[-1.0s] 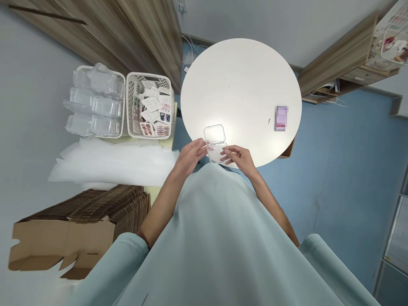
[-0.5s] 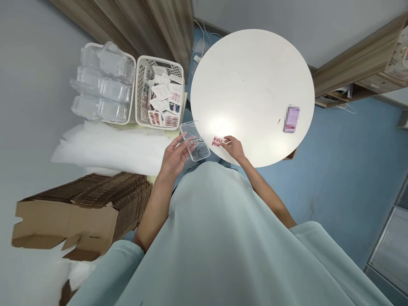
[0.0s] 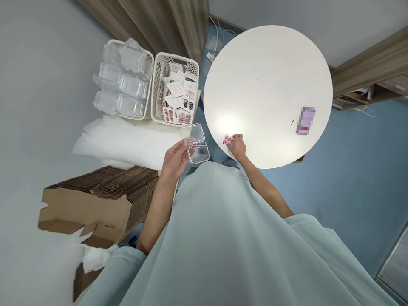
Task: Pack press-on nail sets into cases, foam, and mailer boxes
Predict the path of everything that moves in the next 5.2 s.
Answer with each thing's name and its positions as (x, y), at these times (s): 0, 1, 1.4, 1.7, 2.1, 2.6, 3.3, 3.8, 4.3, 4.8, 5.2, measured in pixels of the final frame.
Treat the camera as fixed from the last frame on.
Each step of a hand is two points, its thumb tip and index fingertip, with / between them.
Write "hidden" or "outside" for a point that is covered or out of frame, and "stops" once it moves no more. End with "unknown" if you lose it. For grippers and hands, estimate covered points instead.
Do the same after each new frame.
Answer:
clear plastic hinged case: (196, 144) (246, 138) (248, 139) (247, 140) (248, 144) (252, 143) (252, 145) (253, 143) (238, 140) (221, 135) (222, 136)
card of pink-red press-on nails: (228, 140) (253, 146) (249, 151) (246, 151) (246, 155) (249, 154) (252, 146) (253, 144) (238, 141) (221, 135) (222, 136)
left hand: (189, 141)/(189, 139) (245, 133)/(242, 130) (246, 134)/(244, 129) (246, 134)/(244, 131) (245, 138)/(245, 135) (246, 145)/(246, 144) (245, 137)/(245, 138) (249, 141)/(248, 135) (234, 145)/(229, 138) (218, 138)/(214, 134) (217, 140)/(217, 137)
right hand: (229, 143)/(232, 138) (260, 145)/(258, 141) (253, 149)/(252, 145) (252, 149)/(250, 145) (265, 131)/(260, 134) (267, 123)/(261, 131) (263, 156)/(259, 150) (261, 150)/(255, 154) (245, 146)/(244, 151) (225, 140)/(225, 144) (225, 141)/(226, 144)

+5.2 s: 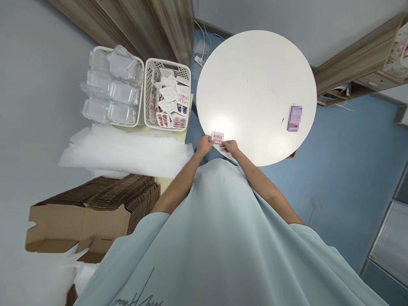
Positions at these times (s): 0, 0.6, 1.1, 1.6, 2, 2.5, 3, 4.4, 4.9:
clear plastic hinged case: (217, 138) (218, 138) (218, 138) (218, 138) hidden hidden hidden (220, 138) (237, 144)
card of pink-red press-on nails: (217, 138) (218, 138) (218, 138) (218, 138) hidden hidden hidden (219, 139) (237, 144)
white foam wrap sheet: hidden (118, 154) (96, 161) (88, 164) (131, 138) (247, 108) (262, 111) (248, 121) (250, 123)
left hand: (213, 142)/(213, 138) (187, 154)/(187, 148) (151, 162)/(140, 159) (140, 170)/(144, 167) (173, 156)/(166, 147) (229, 133)/(221, 127) (245, 128)/(237, 131) (217, 144)/(219, 131) (234, 149)/(239, 140)
right hand: (221, 143)/(222, 145) (200, 151)/(201, 149) (149, 164)/(149, 163) (133, 168)/(141, 159) (162, 142)/(171, 145) (260, 121)/(256, 126) (271, 121)/(268, 127) (257, 144)/(258, 143) (257, 151)/(255, 152)

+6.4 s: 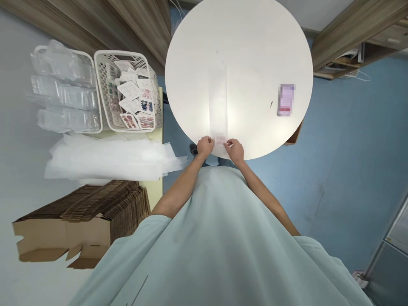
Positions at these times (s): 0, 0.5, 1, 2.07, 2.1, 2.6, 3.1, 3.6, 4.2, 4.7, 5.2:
white foam wrap sheet: (218, 109) (217, 111) (222, 115) (218, 114) (218, 114) (219, 112) (220, 112) (218, 122) (218, 117) (219, 120) (219, 128)
left hand: (212, 140)/(213, 142) (210, 141)/(212, 138) (219, 155)/(222, 141) (215, 143)/(214, 137) (215, 142)/(213, 137) (212, 135)/(209, 128) (214, 135)/(218, 127) (213, 147)/(213, 137) (213, 134)/(211, 136) (214, 137)/(218, 131) (215, 143)/(215, 137)
right hand: (224, 143)/(225, 143) (222, 142)/(223, 143) (221, 141)/(223, 146) (225, 139)/(224, 137) (225, 138)/(224, 137) (225, 134)/(225, 133) (223, 140)/(220, 129) (223, 146)/(222, 138) (225, 134)/(224, 133) (224, 140)/(220, 129) (222, 143)/(221, 137)

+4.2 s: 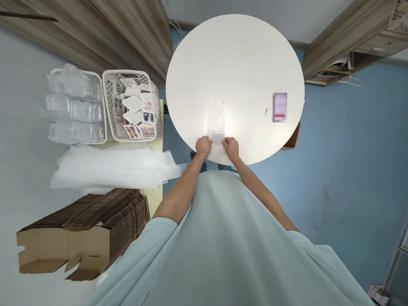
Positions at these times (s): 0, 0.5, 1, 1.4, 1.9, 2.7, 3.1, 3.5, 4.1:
white foam wrap sheet: (216, 125) (217, 127) (216, 135) (215, 131) (214, 131) (216, 140) (214, 134) (218, 136) (198, 141)
left hand: (211, 141)/(210, 143) (213, 144)/(216, 138) (213, 150)/(214, 144) (212, 141)/(210, 140) (209, 146)/(212, 132) (211, 150)/(213, 140) (212, 142)/(207, 135) (218, 144)/(214, 136) (191, 148)/(190, 141)
right hand: (223, 140)/(223, 140) (222, 146)/(218, 136) (221, 150)/(219, 144) (221, 136)/(220, 133) (220, 142)/(214, 133) (219, 151)/(217, 143) (221, 137)/(222, 135) (226, 138)/(225, 133) (203, 144)/(206, 140)

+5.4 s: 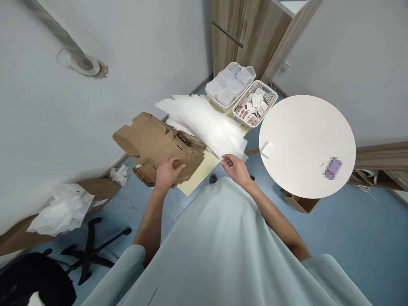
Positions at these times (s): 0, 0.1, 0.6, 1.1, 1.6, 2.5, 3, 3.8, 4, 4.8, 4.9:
brown cardboard mailer box: (153, 146) (151, 146) (147, 147) (133, 152) (278, 129) (306, 159) stops
left hand: (184, 164)/(181, 161) (183, 164)/(181, 161) (179, 162)/(184, 161) (151, 164)/(159, 153) (258, 164)/(275, 159) (285, 171)/(290, 173) (277, 166)/(280, 166) (280, 162)/(282, 154) (281, 162)/(283, 156) (283, 159)/(282, 158) (288, 163)/(286, 160)
right hand: (222, 162)/(220, 158) (212, 164)/(211, 159) (192, 168)/(191, 166) (190, 166)/(188, 160) (306, 148)/(301, 156) (310, 176)/(305, 181) (306, 164)/(308, 160) (289, 177)/(302, 161) (290, 175)/(301, 162) (293, 173)/(300, 162) (293, 173)/(300, 162)

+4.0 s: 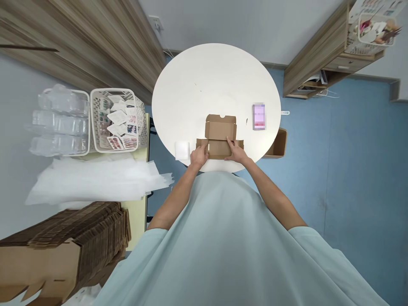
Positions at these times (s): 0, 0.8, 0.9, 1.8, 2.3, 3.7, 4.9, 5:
white foam wrap sheet: (182, 150) (182, 150) (182, 150) (182, 150) (182, 150) (183, 150) (221, 150) (220, 151)
left hand: (207, 153)/(206, 144) (204, 151)/(204, 150) (211, 151)/(209, 149) (206, 152)/(207, 152) (207, 153)/(208, 153) (187, 154)/(177, 152) (217, 148)/(213, 142) (217, 149)/(213, 143)
right hand: (224, 159)/(226, 137) (226, 154)/(227, 137) (225, 154)/(226, 137) (240, 147)/(242, 142) (233, 151)/(233, 153) (236, 152)/(238, 156) (226, 149)/(226, 150) (226, 150)/(226, 152)

